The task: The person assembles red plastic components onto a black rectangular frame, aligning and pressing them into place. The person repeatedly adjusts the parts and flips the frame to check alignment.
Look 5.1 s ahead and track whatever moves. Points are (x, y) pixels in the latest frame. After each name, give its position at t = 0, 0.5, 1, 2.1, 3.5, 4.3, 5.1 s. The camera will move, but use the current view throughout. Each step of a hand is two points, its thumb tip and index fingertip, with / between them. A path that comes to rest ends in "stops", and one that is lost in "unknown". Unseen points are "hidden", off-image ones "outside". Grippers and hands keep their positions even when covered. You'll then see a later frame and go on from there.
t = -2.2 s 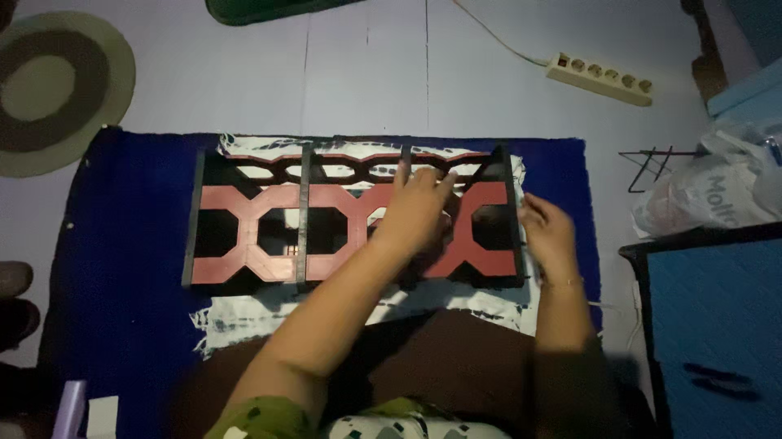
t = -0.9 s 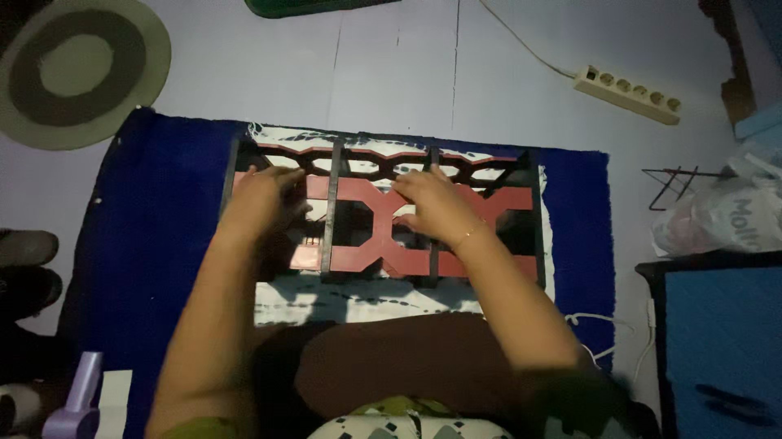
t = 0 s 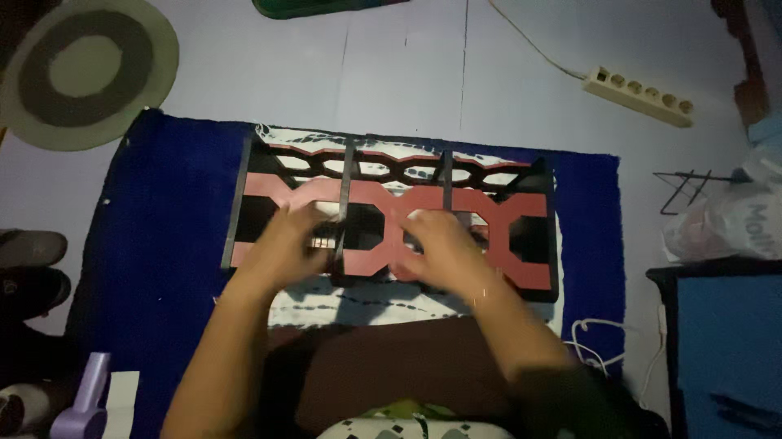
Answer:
black and red plastic shelf rack: (395, 217) (401, 221) (411, 227) (417, 230) (399, 228) stops
left hand: (329, 247)/(331, 209) (343, 290)/(343, 256) (299, 268)/(277, 242) (256, 201)/(249, 194) (348, 254)/(340, 240) (414, 281)/(399, 202) (426, 210)/(416, 206)
right hand: (401, 262)/(399, 219) (399, 273)/(394, 239) (417, 273)/(400, 247) (472, 196)/(493, 155) (496, 292)/(521, 252) (476, 285)/(478, 243) (474, 217)/(482, 188)

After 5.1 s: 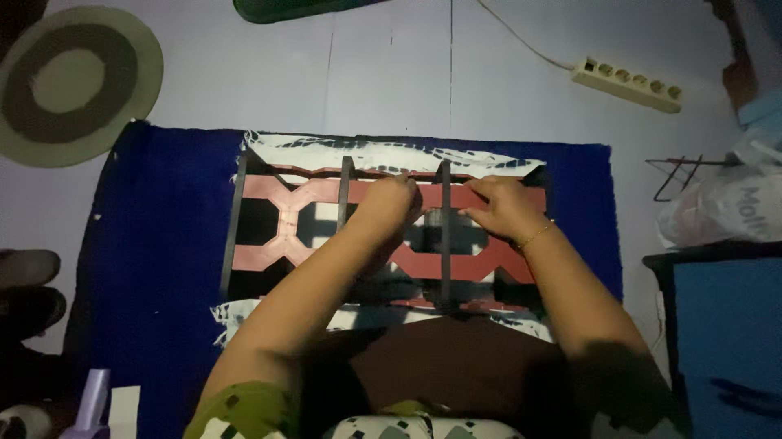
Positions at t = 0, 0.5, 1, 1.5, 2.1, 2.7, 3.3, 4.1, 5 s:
black and red plastic shelf rack: (392, 232) (392, 231) (395, 232) (393, 231) (392, 234) (392, 233) (395, 199) (398, 228) (396, 236)
left hand: (416, 209)/(406, 204) (379, 193)/(367, 155) (265, 193)/(243, 192) (258, 194)/(244, 200) (257, 225)/(236, 228) (242, 195)/(210, 188) (195, 249)/(217, 251) (369, 215)/(320, 207) (369, 213)/(333, 204)
right hand: (463, 213)/(470, 184) (427, 204)/(430, 155) (362, 207)/(368, 176) (360, 208)/(366, 177) (364, 284)/(357, 252) (506, 185)/(559, 156) (563, 254)/(568, 244) (493, 209)/(510, 197) (494, 203)/(508, 210)

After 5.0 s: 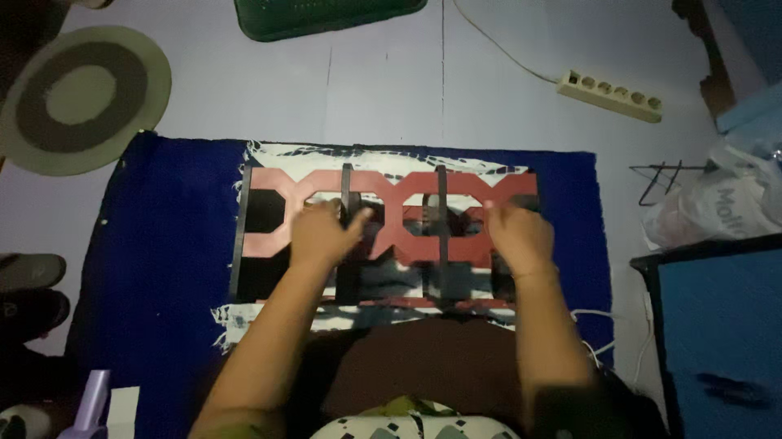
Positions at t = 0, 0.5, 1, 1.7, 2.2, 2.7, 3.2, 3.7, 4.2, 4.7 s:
black and red plastic shelf rack: (392, 234) (395, 235) (396, 239) (432, 176) (498, 177) (434, 225) stops
left hand: (366, 213)/(331, 204) (339, 202)/(278, 186) (370, 228)/(344, 221) (332, 161)/(317, 133) (351, 192)/(364, 178) (277, 181)/(252, 157) (374, 61)/outside (380, 78)/(333, 15) (439, 219)/(395, 112) (424, 200)/(402, 102)
right hand: (487, 203)/(501, 210) (397, 225)/(413, 186) (562, 232)/(570, 223) (687, 266)/(627, 221) (552, 340)/(650, 253) (649, 259)/(649, 223) (500, 84)/(551, 18) (485, 106)/(540, 37) (466, 247)/(519, 141) (461, 289)/(524, 154)

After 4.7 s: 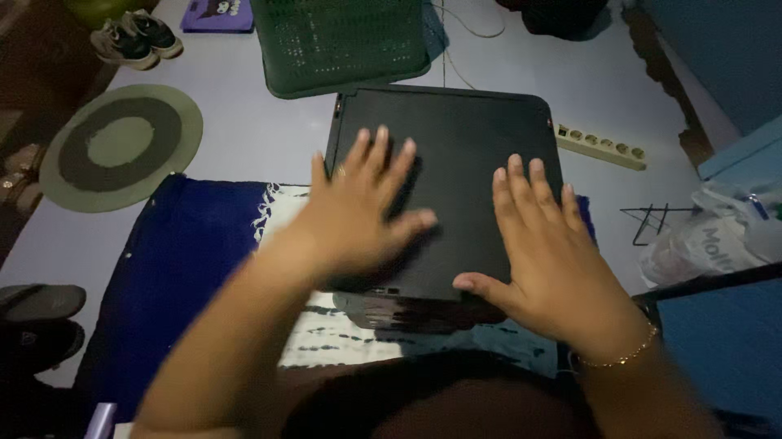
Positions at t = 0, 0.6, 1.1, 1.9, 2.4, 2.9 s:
left hand: (426, 212)/(407, 136) (389, 121)/(367, 77) (372, 164)/(347, 103) (418, 211)/(390, 140) (415, 252)/(400, 188) (421, 257)/(399, 190)
right hand: (458, 280)/(505, 174) (492, 117)/(515, 79) (438, 137)/(487, 76) (438, 267)/(470, 189) (454, 274)/(472, 233) (462, 289)/(461, 267)

